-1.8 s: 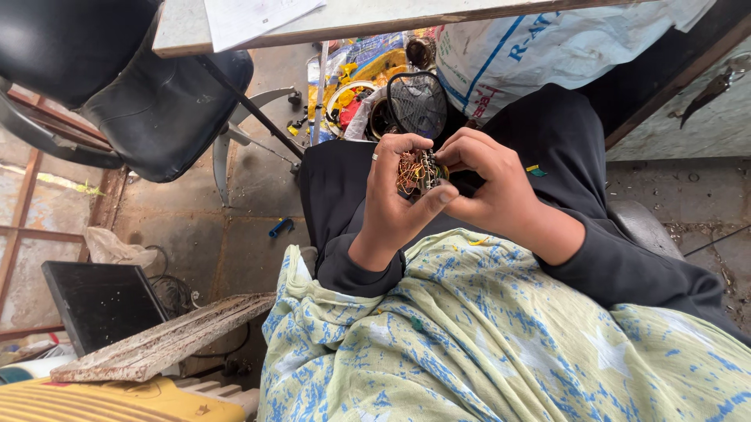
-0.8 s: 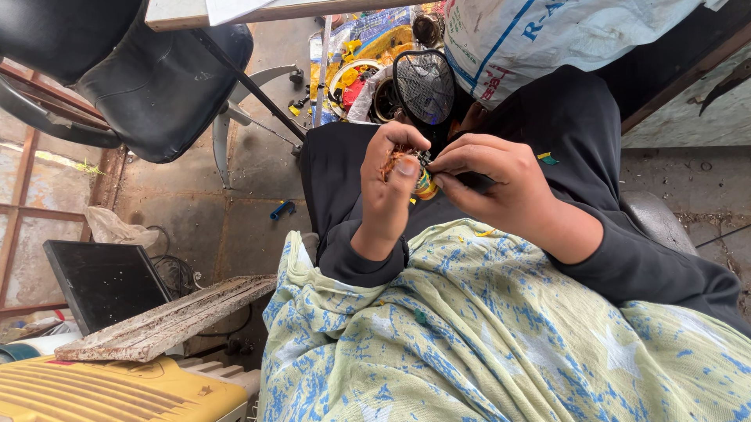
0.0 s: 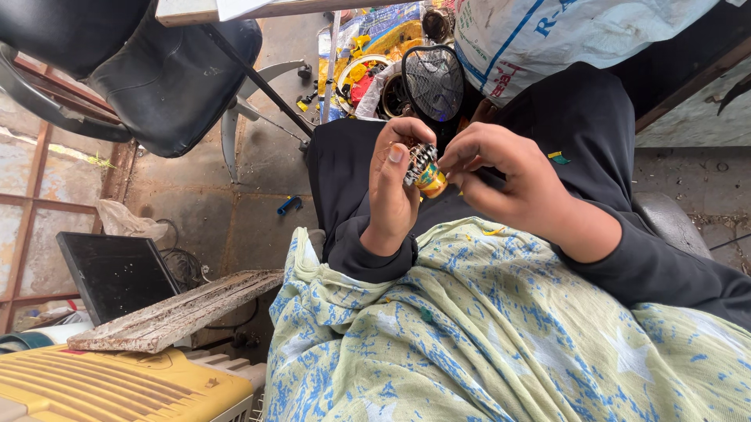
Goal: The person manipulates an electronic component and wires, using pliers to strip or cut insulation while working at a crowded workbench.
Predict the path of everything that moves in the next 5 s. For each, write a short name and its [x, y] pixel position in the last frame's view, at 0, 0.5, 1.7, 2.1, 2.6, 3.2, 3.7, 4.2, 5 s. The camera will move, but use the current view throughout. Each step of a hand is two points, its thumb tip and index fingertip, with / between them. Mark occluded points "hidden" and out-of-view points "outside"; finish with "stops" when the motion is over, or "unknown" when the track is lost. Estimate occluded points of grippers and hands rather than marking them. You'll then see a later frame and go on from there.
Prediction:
small yellow and green taped transformer with copper wires: [425, 171] [411, 153] [346, 155] [338, 140] [396, 145] [431, 163] [443, 173] stops
left hand: [395, 147]/[422, 136] [406, 160]/[405, 107] [336, 147]/[333, 124] [324, 137]/[322, 116] [395, 156]/[381, 112] [435, 178]/[414, 121] [463, 190]/[439, 168] [468, 195]/[446, 187] [471, 193]/[445, 178]
right hand: [460, 178]/[448, 162] [437, 188]/[441, 162] [441, 154]/[436, 146] [444, 192]/[440, 167] [454, 156]/[446, 121] [455, 183]/[460, 147] [466, 173]/[482, 161] [468, 180]/[478, 174] [473, 168]/[485, 153]

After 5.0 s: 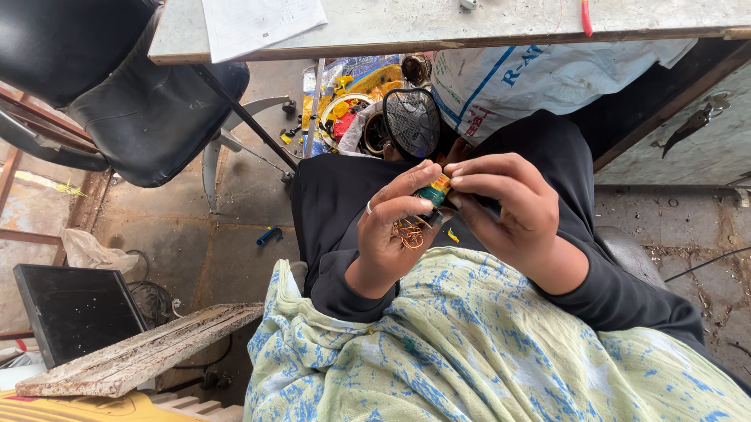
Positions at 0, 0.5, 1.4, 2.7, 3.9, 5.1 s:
small yellow and green taped transformer with copper wires: [427, 202] [439, 195] [434, 196] [418, 183] [411, 196] [419, 173]
left hand: [450, 216]/[426, 202] [447, 218]/[450, 200] [446, 217]/[436, 201] [408, 204]/[397, 149] [399, 169]/[409, 175] [421, 189]/[410, 148]
right hand: [451, 194]/[461, 181] [458, 181]/[466, 170] [459, 176]/[466, 165] [455, 185]/[451, 169] [423, 219]/[422, 209] [449, 182]/[445, 159]

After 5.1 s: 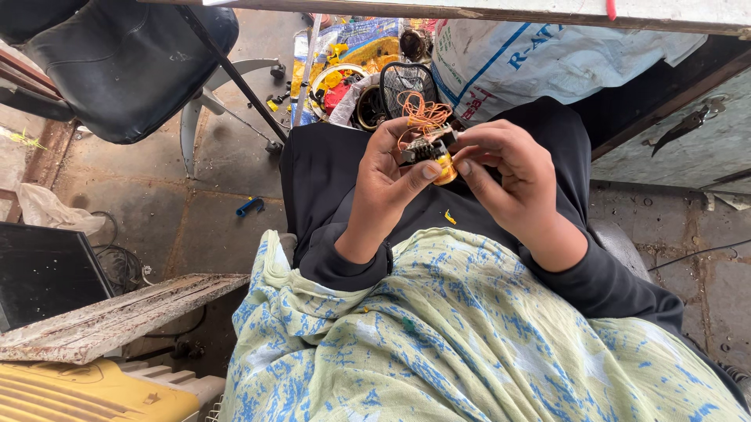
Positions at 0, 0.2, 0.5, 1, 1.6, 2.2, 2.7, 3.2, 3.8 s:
small yellow and green taped transformer with copper wires: [432, 150] [426, 145] [438, 144] [451, 142] [444, 151] [457, 160] [440, 146] [439, 146] [438, 152]
left hand: [434, 166]/[424, 124] [433, 163]/[415, 128] [437, 169]/[427, 125] [446, 174]/[438, 117] [457, 190]/[441, 131] [462, 201]/[455, 141] [459, 182]/[427, 130] [445, 169]/[432, 145] [444, 176]/[421, 150]
right hand: [462, 163]/[462, 137] [441, 190]/[456, 140] [460, 154]/[465, 123] [477, 151]/[481, 128] [459, 172]/[461, 159] [461, 176]/[475, 169] [468, 163]/[470, 145] [468, 162]/[465, 152] [463, 171]/[469, 163]

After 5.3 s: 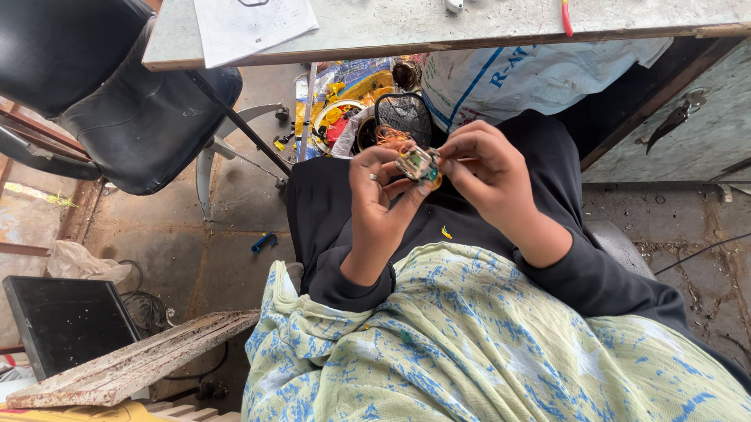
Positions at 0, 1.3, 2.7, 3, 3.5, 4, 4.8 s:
left hand: [425, 185]/[394, 155] [412, 185]/[399, 144] [431, 197]/[414, 159] [409, 179]/[402, 147] [409, 178]/[402, 147] [425, 187]/[415, 155] [416, 184]/[403, 149]
right hand: [446, 166]/[443, 155] [429, 186]/[431, 149] [447, 177]/[450, 164] [439, 180]/[436, 164] [440, 180]/[443, 157] [445, 186]/[446, 169] [435, 178]/[436, 157]

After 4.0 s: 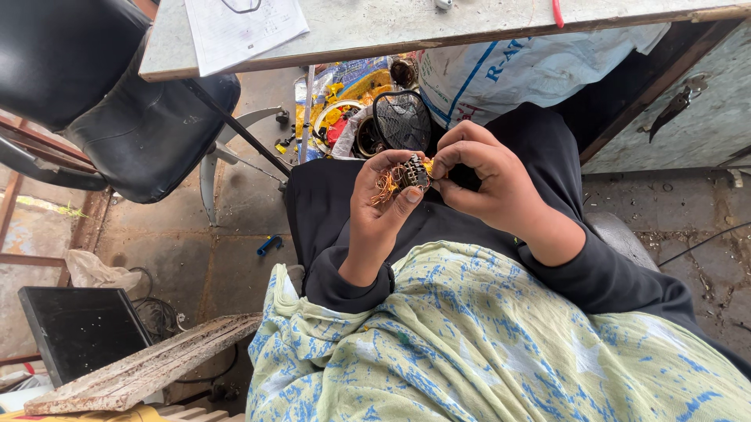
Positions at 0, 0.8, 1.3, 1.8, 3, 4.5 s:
small yellow and green taped transformer with copper wires: [410, 175] [401, 171] [400, 173] [404, 181] [400, 170] [435, 170]
left hand: [416, 188]/[405, 156] [406, 185]/[392, 151] [405, 187]/[393, 154] [385, 175]/[396, 150] [410, 182]/[394, 152] [442, 187]/[438, 145]
right hand: [437, 186]/[437, 169] [426, 178]/[425, 158] [429, 179]/[425, 164] [422, 194]/[419, 172] [431, 177]/[429, 161] [457, 184]/[465, 178]

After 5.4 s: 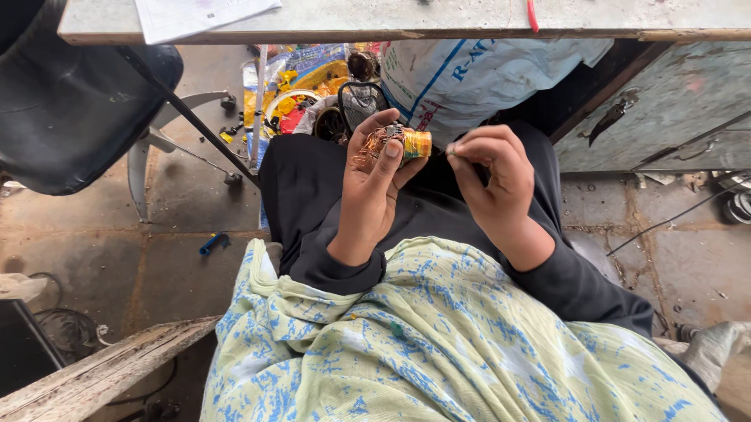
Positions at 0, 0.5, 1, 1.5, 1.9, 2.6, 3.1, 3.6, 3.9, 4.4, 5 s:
small yellow and green taped transformer with copper wires: [400, 143] [415, 147] [419, 151] [414, 148] [417, 150] [426, 163] [430, 168] [431, 168] [424, 159] [362, 139] [364, 20]
left hand: [390, 145]/[391, 114] [428, 173]/[412, 120] [433, 177]/[419, 125] [410, 160]/[410, 123] [410, 156]/[419, 129] [444, 189]/[420, 148] [448, 194]/[418, 152] [451, 193]/[420, 154] [441, 180]/[412, 124] [369, 148]/[359, 113] [382, 33]/outside
right hand: [455, 156]/[461, 147] [435, 159]/[443, 145] [439, 157]/[446, 146] [439, 171]/[443, 151] [437, 178]/[442, 156] [448, 172]/[459, 151] [448, 181]/[459, 164] [449, 185]/[457, 167] [446, 174]/[458, 148] [421, 63]/[430, 32] outside

